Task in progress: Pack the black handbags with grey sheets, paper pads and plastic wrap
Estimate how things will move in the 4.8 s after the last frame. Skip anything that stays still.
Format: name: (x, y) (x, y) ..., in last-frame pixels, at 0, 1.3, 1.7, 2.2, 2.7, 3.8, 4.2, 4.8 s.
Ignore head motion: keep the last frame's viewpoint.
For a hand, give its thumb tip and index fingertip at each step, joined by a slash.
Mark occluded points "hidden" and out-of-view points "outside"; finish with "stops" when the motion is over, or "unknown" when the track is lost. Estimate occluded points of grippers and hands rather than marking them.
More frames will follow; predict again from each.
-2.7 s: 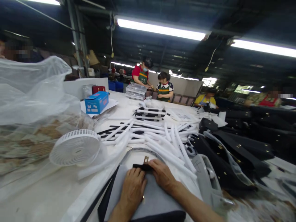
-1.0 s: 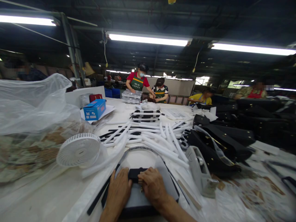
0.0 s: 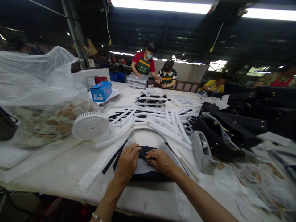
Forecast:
left hand: (138, 152)/(141, 149) (143, 165)/(145, 166) (143, 165)/(145, 164) (141, 165)/(145, 158) (141, 156)/(144, 153) (147, 158)/(144, 151) (147, 158)/(144, 153) (146, 160)/(146, 151)
right hand: (148, 162)/(144, 158) (149, 168)/(147, 163) (149, 167)/(147, 162) (148, 168)/(146, 161) (152, 158)/(149, 159) (149, 155)/(149, 158) (151, 154)/(150, 158) (149, 159)/(148, 162)

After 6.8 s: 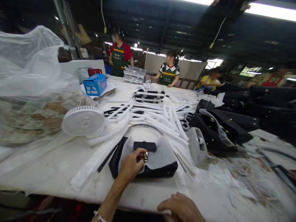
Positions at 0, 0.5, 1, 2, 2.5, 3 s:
black handbag with gold clasp: (143, 160) (144, 160) (144, 159) (143, 157) (142, 154) (143, 154)
left hand: (143, 160)/(147, 153) (144, 160)/(147, 153) (143, 164)/(148, 149) (136, 162)/(144, 158) (135, 164)/(144, 156) unknown

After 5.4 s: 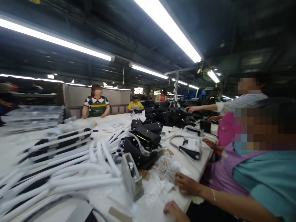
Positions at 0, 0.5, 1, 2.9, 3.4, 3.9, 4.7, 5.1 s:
right hand: (176, 186)/(177, 190) (173, 178)/(173, 177) outside outside outside outside outside outside

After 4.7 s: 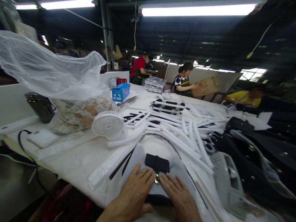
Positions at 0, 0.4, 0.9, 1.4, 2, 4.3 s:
left hand: (157, 208)/(158, 175) (147, 204)/(155, 179) (149, 188)/(157, 177) (141, 189)/(151, 175) (161, 200)/(165, 175) unknown
right hand: (176, 197)/(159, 178) (177, 198)/(158, 179) (168, 188)/(157, 178) (165, 195)/(155, 182) (161, 194)/(155, 182) (195, 164)/(192, 157)

